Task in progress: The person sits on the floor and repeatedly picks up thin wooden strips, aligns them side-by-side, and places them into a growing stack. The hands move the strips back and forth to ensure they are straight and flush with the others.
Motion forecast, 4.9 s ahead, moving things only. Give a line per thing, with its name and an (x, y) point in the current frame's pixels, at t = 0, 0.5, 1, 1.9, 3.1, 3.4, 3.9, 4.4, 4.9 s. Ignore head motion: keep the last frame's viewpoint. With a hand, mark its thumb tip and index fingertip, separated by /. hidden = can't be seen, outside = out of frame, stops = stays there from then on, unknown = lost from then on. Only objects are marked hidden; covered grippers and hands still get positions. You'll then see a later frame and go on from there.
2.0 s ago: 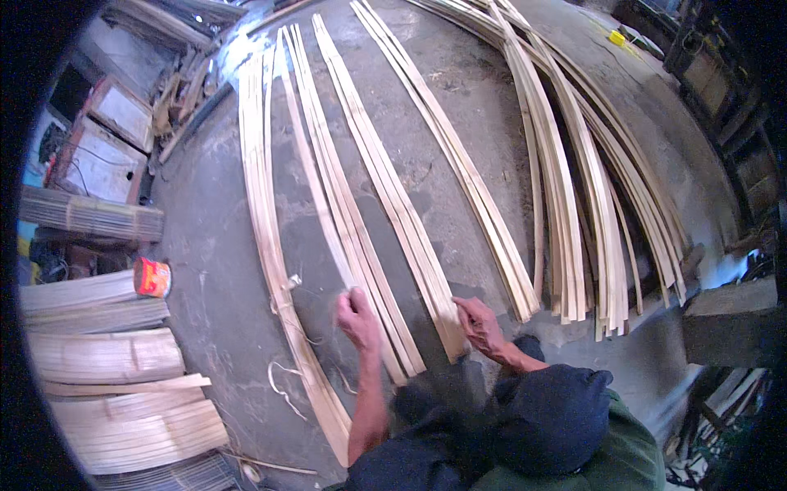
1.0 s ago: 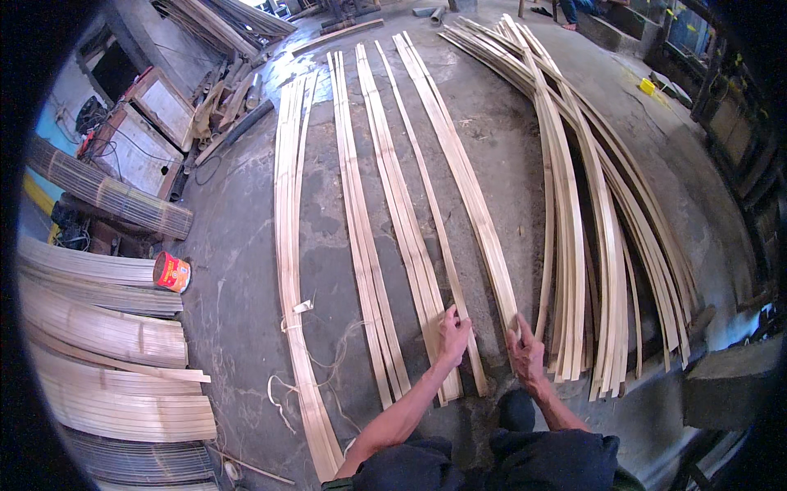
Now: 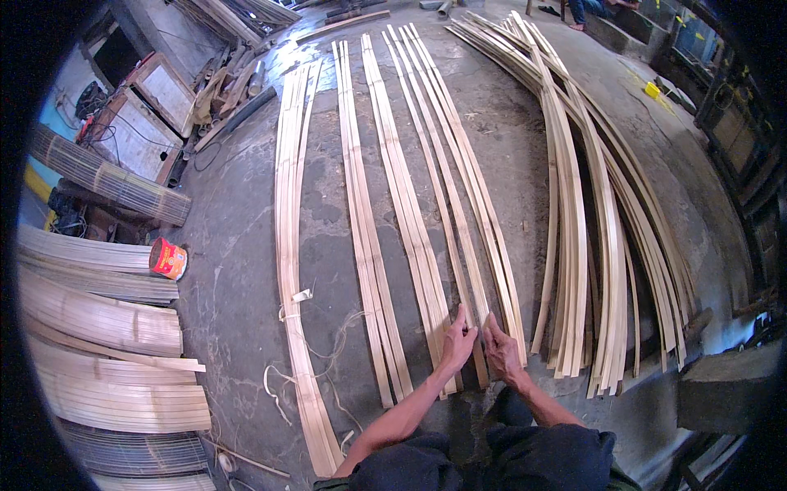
thin bamboo strip: (438, 187) (438, 187) (438, 187) (440, 213) (434, 219) (438, 218) (428, 191) stops
thin bamboo strip: (453, 190) (450, 194) (447, 194) (451, 213) (444, 219) (448, 217) (451, 225) (437, 191) (437, 191)
right hand: (488, 333)/(492, 315) (485, 337)/(487, 319) (488, 338)/(492, 322) (485, 340)/(493, 322) (464, 351)/(469, 329) (468, 352)/(470, 330) (478, 352)/(481, 331) (512, 334)/(518, 315) (511, 336)/(517, 316)

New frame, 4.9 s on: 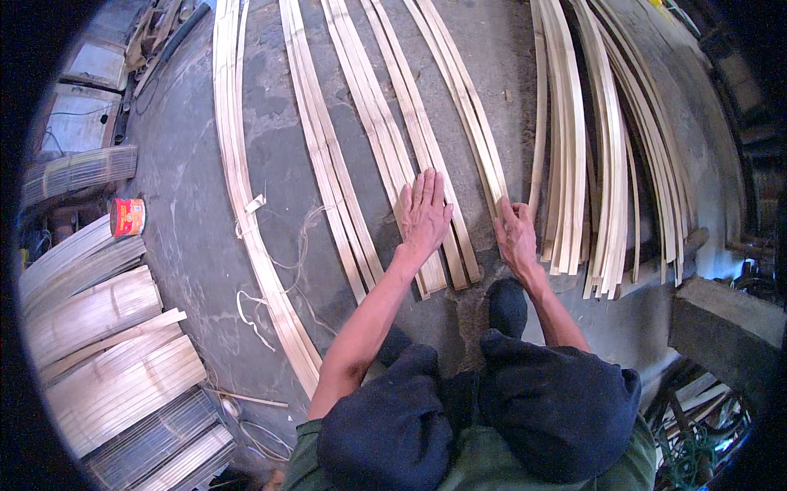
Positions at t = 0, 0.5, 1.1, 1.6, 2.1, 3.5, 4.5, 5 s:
thin bamboo strip: (470, 113) (478, 133) (409, 45) (396, 29) (401, 51) (393, 29) (357, 44) (392, 95)
left hand: (450, 206)/(439, 175) (454, 208)/(442, 175) (454, 212)/(443, 178) (453, 211)/(442, 178) (453, 210)/(441, 178) (453, 209)/(440, 176) (432, 190)/(408, 168) (432, 193)/(408, 170)
right hand: (498, 222)/(504, 198) (499, 215)/(510, 196) (473, 231)/(476, 212) (471, 229)/(475, 210) (469, 231)/(469, 211) (475, 231)/(480, 209) (439, 243)/(444, 218) (439, 245)/(440, 217)

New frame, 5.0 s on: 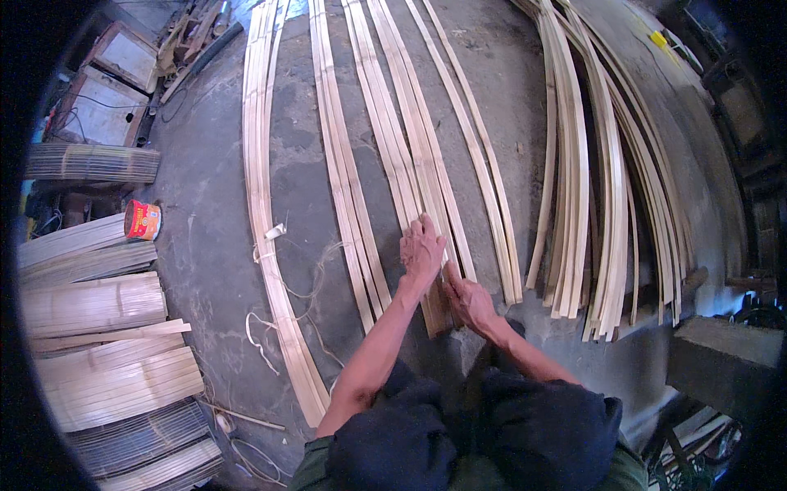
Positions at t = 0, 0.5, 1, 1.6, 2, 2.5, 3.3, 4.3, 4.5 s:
thin bamboo strip: (422, 150) (423, 160) (422, 163) (419, 130) (419, 130) (419, 130) (419, 130) hidden hidden
thin bamboo strip: (476, 153) (476, 153) (476, 153) (476, 153) (476, 153) (476, 153) (468, 111) (454, 111) (458, 109)
left hand: (444, 238)/(423, 215) (455, 240)/(435, 217) (457, 245)/(437, 218) (460, 225)/(448, 197) (468, 232)/(458, 202) (467, 235)/(457, 206) (468, 246)/(456, 216) unknown
right hand: (447, 287)/(450, 261) (459, 287)/(463, 263) (468, 286)/(471, 261) (463, 277)/(468, 253) (470, 275)/(470, 247) (481, 275)/(473, 248) (503, 260)/(509, 239) (502, 260)/(506, 244) (496, 266)/(506, 246)

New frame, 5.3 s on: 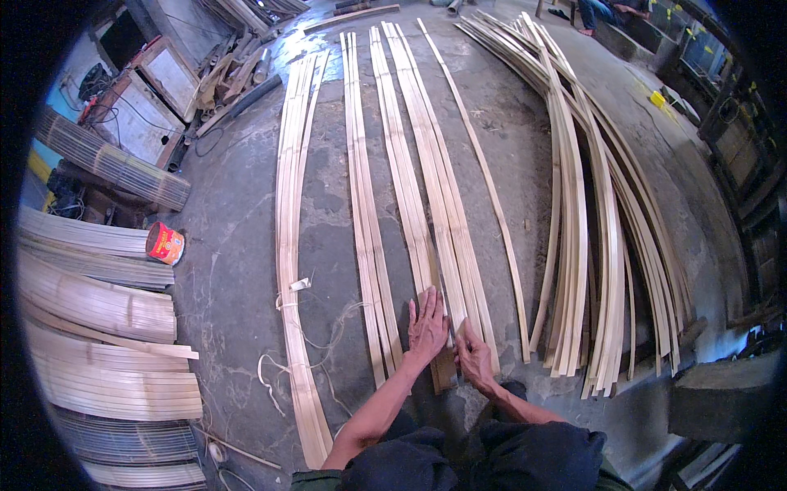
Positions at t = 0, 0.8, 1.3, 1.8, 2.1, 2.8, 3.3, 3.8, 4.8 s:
thin bamboo strip: (437, 194) (445, 216) (438, 220) (444, 222) (437, 215) (438, 201) (438, 201) (438, 201) hidden
thin bamboo strip: (493, 191) (493, 191) (493, 191) (493, 191) (493, 191) (493, 191) (492, 199) (471, 195) (427, 202)
left hand: (447, 318)/(437, 293) (456, 306)/(444, 280) (464, 304)/(451, 279) (467, 306)/(454, 280) (464, 311)/(451, 284) (468, 310)/(456, 285) (494, 327)/(489, 298) (492, 330)/(490, 303) (441, 309)/(432, 286)
right hand: (457, 338)/(466, 317) (456, 347)/(460, 318) (463, 347)/(468, 317) (465, 348)/(472, 319) (464, 354)/(468, 323) (488, 338)/(494, 313) (516, 322)/(522, 303) (504, 321)/(507, 306) (459, 332)/(463, 311)

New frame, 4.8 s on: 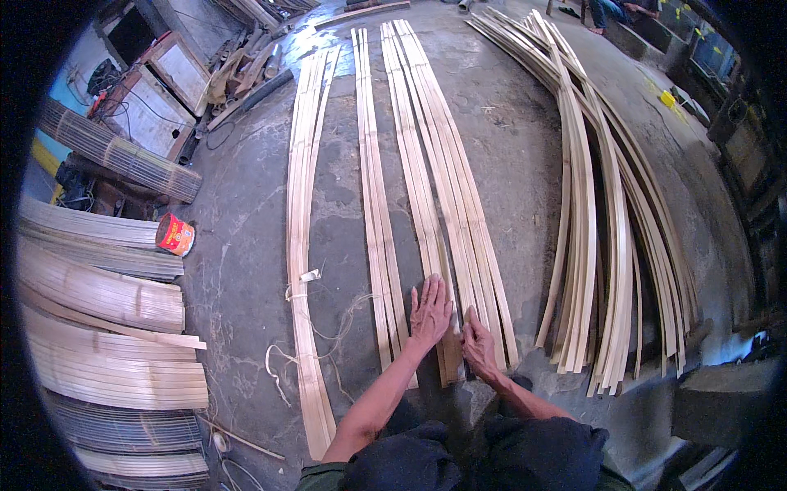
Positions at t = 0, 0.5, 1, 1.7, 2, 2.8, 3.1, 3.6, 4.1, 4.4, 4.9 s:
thin bamboo strip: (437, 196) (432, 203) (428, 208) (385, 203) (387, 204) (393, 221) (394, 209) (383, 195) (377, 196) (383, 199) (395, 193)
left hand: (449, 303)/(441, 280) (449, 308)/(444, 285) (452, 305)/(448, 284) (420, 286)/(409, 274) (421, 293)/(411, 280) (426, 294)/(415, 279) (424, 292)/(414, 279) (421, 294)/(412, 278) (413, 291)/(403, 275) (422, 294)/(412, 281) (423, 290)/(411, 280)
right hand: (466, 326)/(472, 306) (463, 337)/(464, 317) (465, 335)/(469, 317) (429, 354)/(430, 326) (424, 360)/(430, 330) (430, 360)/(435, 332) (427, 360)/(432, 331) (424, 361)/(431, 332) (416, 365)/(423, 330) (426, 362)/(432, 331) (427, 363)/(433, 332)

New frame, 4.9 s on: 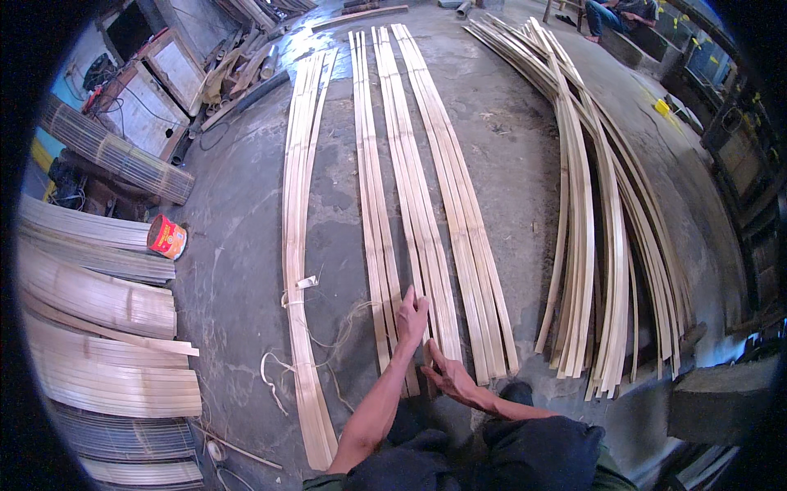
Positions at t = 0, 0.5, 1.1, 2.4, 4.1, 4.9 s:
thin bamboo strip: (403, 200) (427, 193) (435, 196) (435, 214) hidden hidden
thin bamboo strip: hidden hidden (388, 215) (388, 215) (372, 210) (392, 216)
left hand: (421, 297)/(408, 286) (445, 290)/(434, 280) (454, 292)/(445, 284) (456, 315)/(448, 292) (406, 314)/(390, 303) (423, 305)/(404, 290)
right hand: (426, 369)/(432, 338) (451, 367)/(455, 335) (458, 366)/(463, 341) (465, 351)/(469, 327) (410, 363)/(412, 355) (432, 364)/(433, 365)

